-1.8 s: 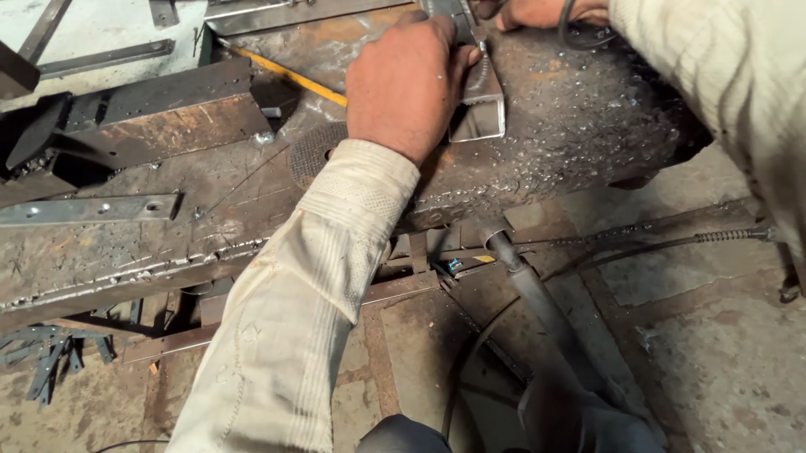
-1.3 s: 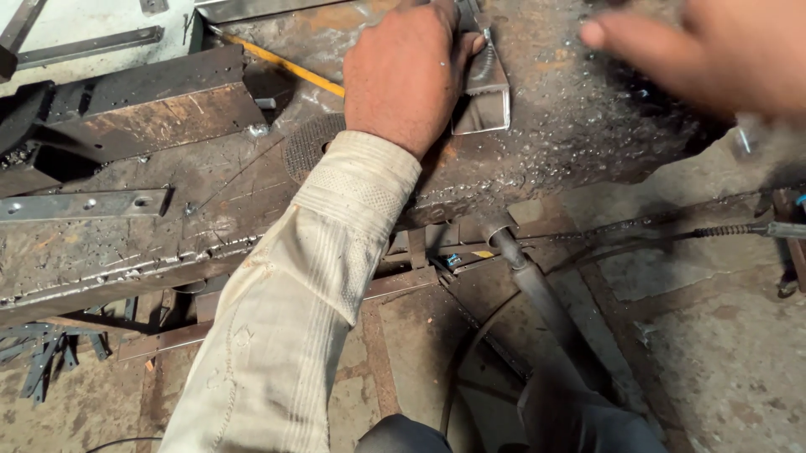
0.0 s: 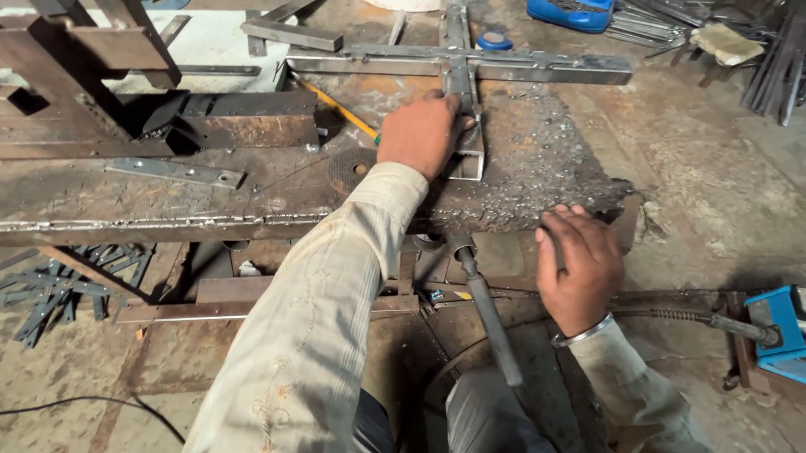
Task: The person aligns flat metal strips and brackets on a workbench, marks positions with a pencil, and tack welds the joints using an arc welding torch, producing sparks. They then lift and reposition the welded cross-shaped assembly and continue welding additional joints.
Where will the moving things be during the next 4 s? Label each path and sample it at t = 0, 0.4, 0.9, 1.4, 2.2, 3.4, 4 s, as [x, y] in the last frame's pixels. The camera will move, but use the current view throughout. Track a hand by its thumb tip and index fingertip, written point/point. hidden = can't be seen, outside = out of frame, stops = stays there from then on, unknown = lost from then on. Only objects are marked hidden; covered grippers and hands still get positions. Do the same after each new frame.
left hand: [472, 120]/[450, 115] [467, 122]/[446, 117] [468, 116]/[447, 111] [468, 110]/[445, 106] [510, 117]/[491, 120] [546, 131]/[523, 133] [548, 133]/[515, 140]
right hand: [542, 229]/[548, 214] [537, 230]/[542, 213] [543, 227]/[546, 211] [548, 227]/[554, 210] [507, 112]/[505, 105] [539, 133]/[533, 128] [565, 123]/[539, 120]

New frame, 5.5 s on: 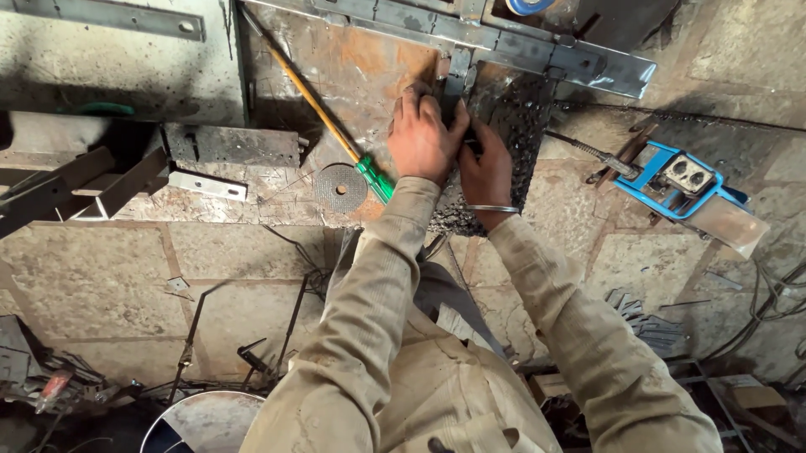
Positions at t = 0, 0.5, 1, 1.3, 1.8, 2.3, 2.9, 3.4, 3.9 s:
left hand: [461, 102]/[434, 107] [464, 101]/[435, 104] [467, 100]/[439, 102] [465, 99]/[439, 103] [468, 114]/[431, 117] [469, 107]/[443, 112] [471, 108]/[444, 112] [474, 114]/[443, 104] [468, 104]/[440, 104]
right hand: [466, 145]/[469, 119] [502, 85]/[509, 53] [504, 76]/[521, 34] [480, 143]/[486, 133] [487, 177]/[492, 164] [478, 190]/[481, 176] [495, 109]/[522, 63] [459, 82]/[482, 24] [502, 69]/[510, 57]

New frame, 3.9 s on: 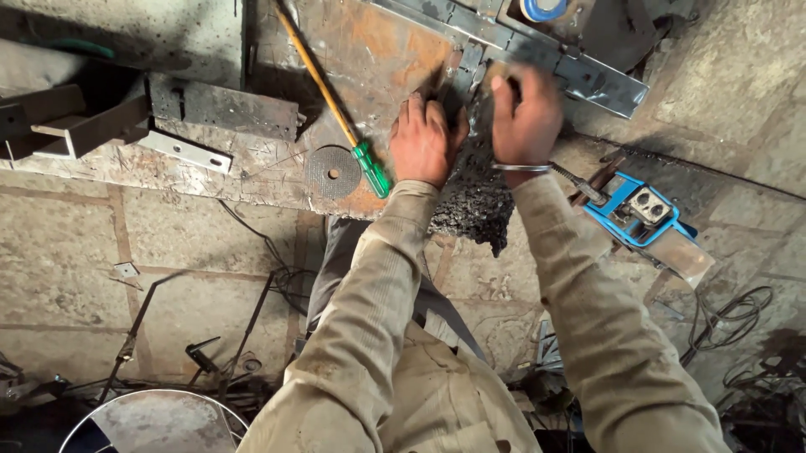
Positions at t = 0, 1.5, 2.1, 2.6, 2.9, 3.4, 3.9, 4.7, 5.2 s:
right hand: [499, 80]/[506, 69] [467, 94]/[469, 95] [467, 93]/[470, 94] [466, 94]/[469, 93] [464, 92]/[467, 93] [474, 75]/[523, 23] [451, 103]/[482, 35] unknown

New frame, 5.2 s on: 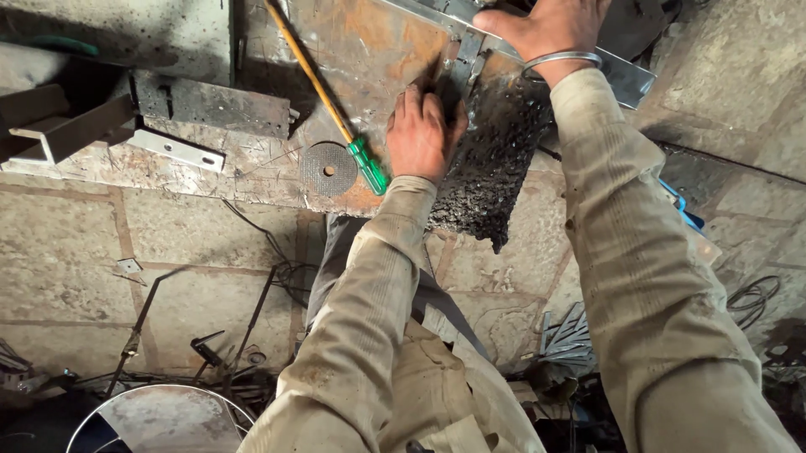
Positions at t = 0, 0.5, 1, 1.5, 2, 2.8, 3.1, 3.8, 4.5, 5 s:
welding torch: hidden hidden [402, 260] [386, 270] [510, 277] [474, 125] [469, 124] [466, 127] [510, 152] [493, 275]
left hand: [461, 104]/[433, 100] [460, 106]/[431, 103] [436, 102]/[404, 97] [435, 110]/[404, 110] [442, 105]/[414, 100] [440, 96]/[411, 95] [442, 96]/[411, 94] [438, 96]/[410, 98] [438, 96]/[412, 95] [444, 96]/[409, 86]

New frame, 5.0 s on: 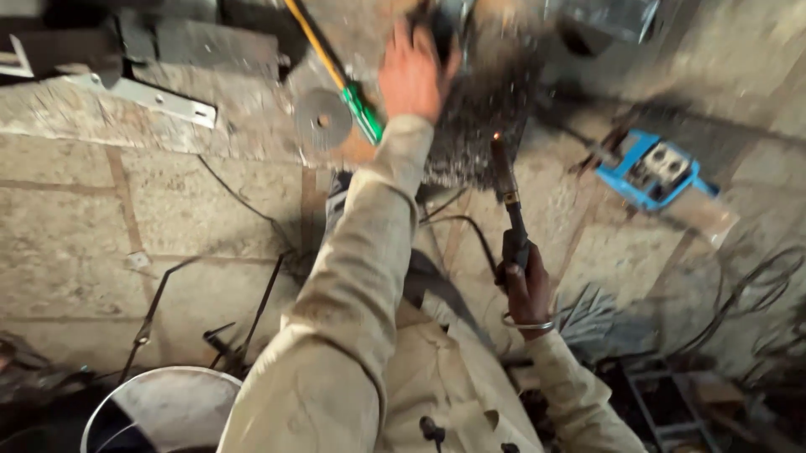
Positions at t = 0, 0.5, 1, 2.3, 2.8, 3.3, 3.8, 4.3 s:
welding torch: [514, 224] [460, 257] [423, 229] hidden hidden hidden [416, 359] [416, 359]
cross-shaped assembly of flat metal strips: [451, 19] [451, 19] [451, 19] outside outside outside outside hidden
left hand: [458, 48]/[424, 41] [448, 59]/[426, 52] [393, 207]/[373, 195] outside outside outside outside unknown
right hand: [514, 261]/[513, 240] [470, 283]/[479, 265] [422, 255]/[442, 234] [426, 109]/[448, 122] [425, 109]/[448, 124] [434, 110]/[456, 120] [617, 228]/[613, 184] unknown

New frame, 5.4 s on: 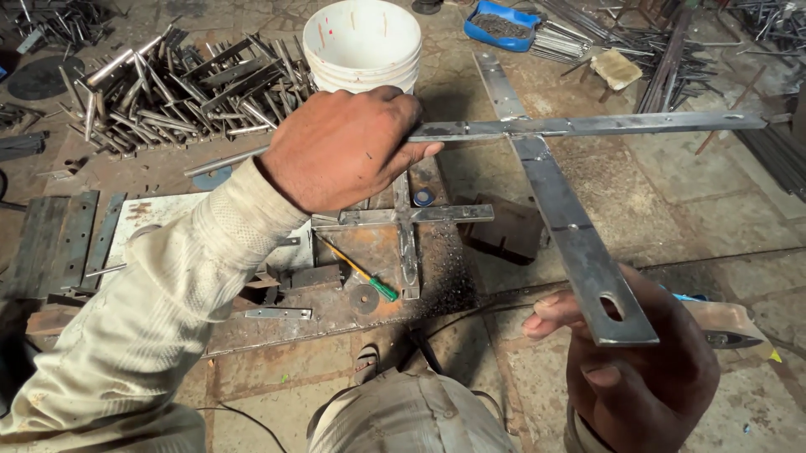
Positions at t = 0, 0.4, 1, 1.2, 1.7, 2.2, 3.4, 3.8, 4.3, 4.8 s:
cross-shaped assembly of flat metal strips: [519, 127] [516, 124] [520, 127] [519, 127] [480, 165] [464, 233] [412, 259] stops
left hand: [433, 151]/[387, 132] [434, 147]/[385, 128] [442, 147]/[398, 129] [441, 148]/[397, 129] [420, 192]/[391, 165] [421, 250]/[397, 229] [388, 268]/[383, 256] stops
right hand: [605, 362]/[601, 284] [608, 355]/[609, 283] [633, 346]/[641, 265] [633, 350]/[657, 266] [517, 316]/[507, 290] [470, 333]/[465, 332] [417, 316]/[429, 312] [412, 310]/[425, 304] [413, 305]/[424, 301] [410, 303]/[420, 293]

